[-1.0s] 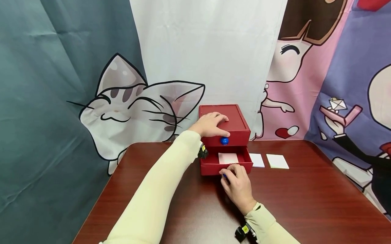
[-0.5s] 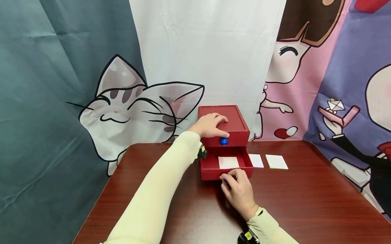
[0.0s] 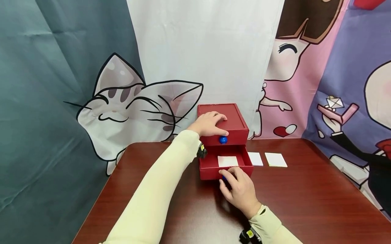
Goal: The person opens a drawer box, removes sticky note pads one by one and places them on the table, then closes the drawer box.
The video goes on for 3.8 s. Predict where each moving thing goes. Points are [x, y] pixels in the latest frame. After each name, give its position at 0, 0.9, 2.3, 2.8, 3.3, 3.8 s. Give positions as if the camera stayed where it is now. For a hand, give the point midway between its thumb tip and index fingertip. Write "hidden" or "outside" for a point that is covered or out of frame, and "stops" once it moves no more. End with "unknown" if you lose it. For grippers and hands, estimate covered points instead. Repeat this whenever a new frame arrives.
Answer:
pale pink sticky note pad: [228, 161] [226, 162] [233, 150] [254, 146] [260, 164] [256, 177]
right hand: [221, 177] [225, 166] [235, 152] [259, 148] [261, 166] [257, 180]

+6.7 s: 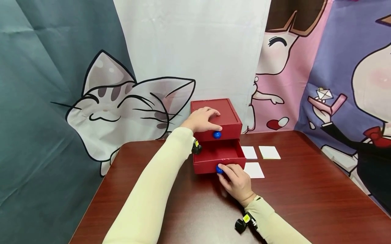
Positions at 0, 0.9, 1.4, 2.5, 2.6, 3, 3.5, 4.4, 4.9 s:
red drawer with blue knob: [219, 161] [218, 157] [218, 153] [216, 146] stops
right hand: [219, 170] [219, 165] [219, 161] [216, 152] [216, 152] [216, 151] [218, 152] [213, 161] [215, 168]

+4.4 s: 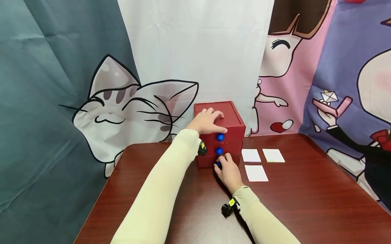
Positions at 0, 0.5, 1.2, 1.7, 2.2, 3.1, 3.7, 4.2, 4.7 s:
red drawer with blue knob: [215, 161] [217, 163] [220, 174] [221, 176] stops
yellow-green sticky note pad: hidden [220, 162] [220, 162] [220, 162] [221, 166] [218, 165] [222, 164] [228, 160] [239, 152]
right hand: [216, 164] [218, 171] [221, 184] [222, 189] [223, 169] [224, 169] [226, 166] [230, 162] [237, 150]

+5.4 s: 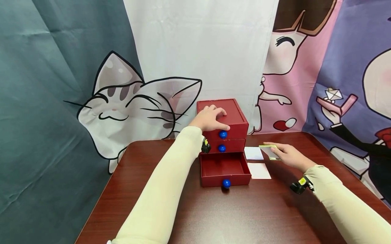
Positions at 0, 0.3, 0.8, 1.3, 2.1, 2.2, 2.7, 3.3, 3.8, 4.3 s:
red drawer with blue knob: [225, 174] [225, 174] [225, 174] [225, 174] [225, 174] [225, 174] [225, 174] [224, 172] [222, 169] [220, 161]
yellow-green sticky note pad: [270, 152] [277, 159] [279, 166] [280, 170] [284, 171] stops
right hand: [268, 148] [277, 159] [275, 171] [274, 173] [258, 162] [248, 168] [224, 188] [223, 184] [221, 178] [219, 168]

